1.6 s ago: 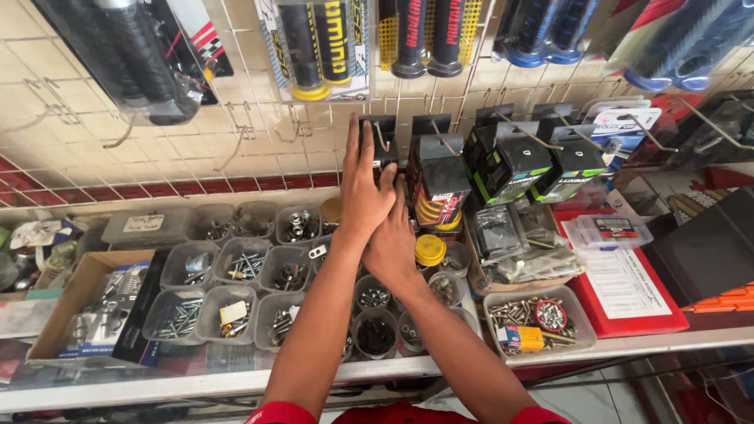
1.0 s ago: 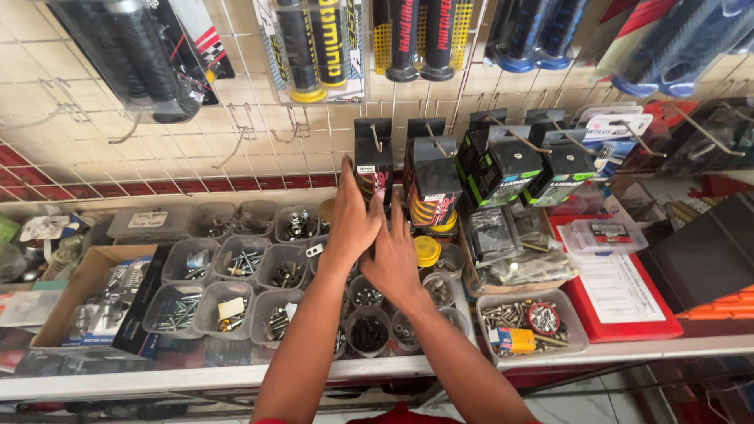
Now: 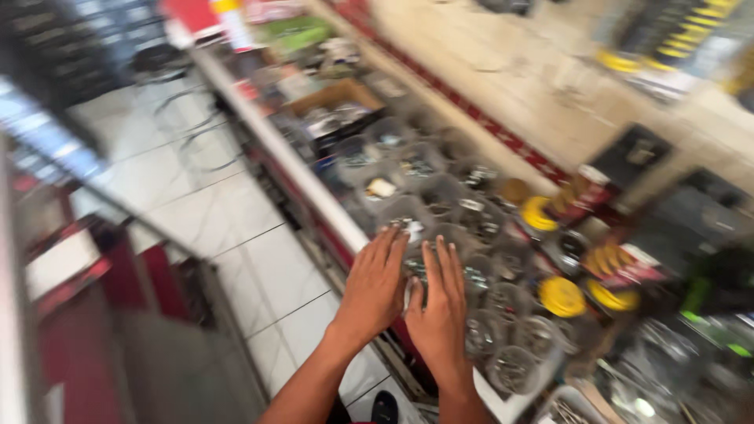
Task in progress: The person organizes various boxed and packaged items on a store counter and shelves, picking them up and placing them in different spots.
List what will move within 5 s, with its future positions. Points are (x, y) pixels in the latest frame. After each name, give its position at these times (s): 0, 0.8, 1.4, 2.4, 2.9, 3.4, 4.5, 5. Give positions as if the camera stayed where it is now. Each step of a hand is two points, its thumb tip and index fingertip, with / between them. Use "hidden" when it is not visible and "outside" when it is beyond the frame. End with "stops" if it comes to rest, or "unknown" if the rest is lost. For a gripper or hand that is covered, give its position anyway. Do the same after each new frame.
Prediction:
small clear blister pack: hidden hidden hidden outside outside outside outside (271, 402)
left hand: (404, 275)/(403, 233) outside outside outside outside unknown
right hand: (419, 283)/(428, 242) outside/(210, 418) outside outside outside outside outside (271, 344)/(264, 337)

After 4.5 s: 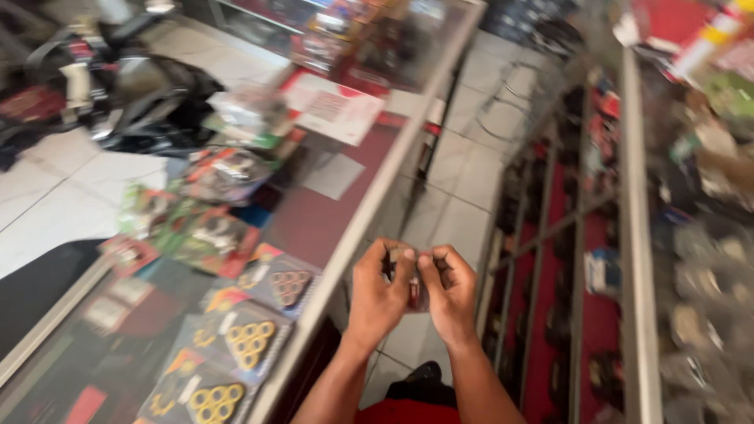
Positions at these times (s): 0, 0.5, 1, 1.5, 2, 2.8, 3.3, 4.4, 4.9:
small clear blister pack: (415, 283) (557, 252) outside outside outside outside outside outside outside
left hand: (409, 252)/(409, 256) (545, 231)/(543, 230) (733, 256)/(729, 260) outside outside outside outside outside (748, 249)/outside
right hand: (423, 257)/(418, 263) (554, 234)/(553, 226) outside/(753, 260) outside outside outside outside outside outside

